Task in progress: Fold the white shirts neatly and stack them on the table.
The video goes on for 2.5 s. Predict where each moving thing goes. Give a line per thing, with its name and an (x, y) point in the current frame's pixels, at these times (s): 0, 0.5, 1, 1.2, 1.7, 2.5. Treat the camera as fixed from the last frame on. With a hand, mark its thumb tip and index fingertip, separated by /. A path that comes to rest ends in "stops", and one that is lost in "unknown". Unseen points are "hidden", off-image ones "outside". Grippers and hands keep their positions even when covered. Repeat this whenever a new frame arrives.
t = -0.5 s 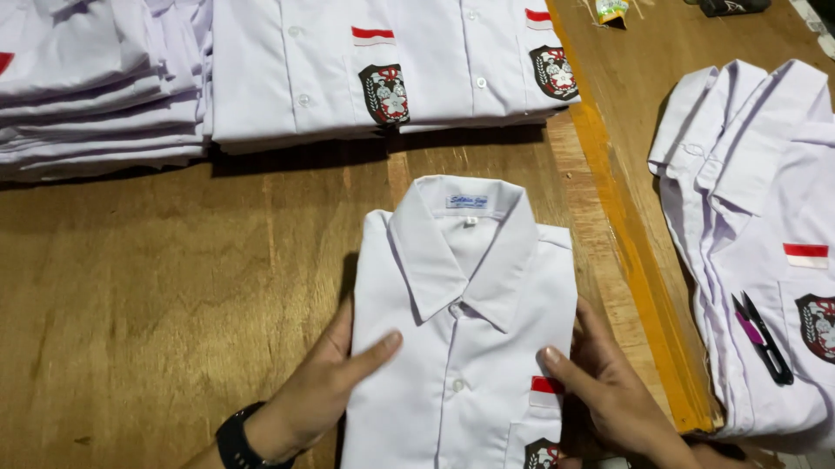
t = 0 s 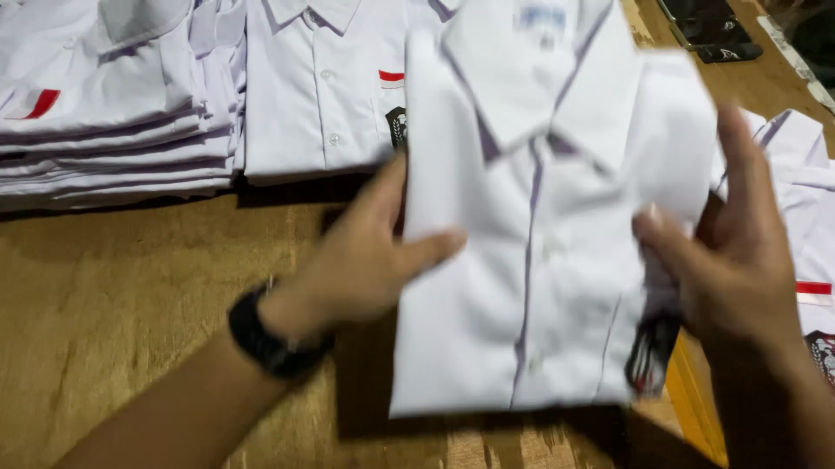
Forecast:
folded white shirt: (548, 221) (491, 51) (514, 61) stops
black and pink thread snips: (778, 373) (778, 373) (778, 373) (784, 372) (707, 328) (616, 225)
unfolded white shirt with badge: (805, 254) (805, 254) (805, 254) (805, 254) (805, 254) outside
left hand: (466, 226)/(448, 134) (431, 79)/(388, 9) (572, 120)/(533, 51) (601, 197)/(588, 134) (651, 340)/(622, 271) (628, 336)/(610, 259)
right hand: (639, 211)/(722, 105) (555, 49)/(584, 19) (616, 282)/(633, 231) (753, 377)/(773, 353) (690, 337)/(686, 346) outside

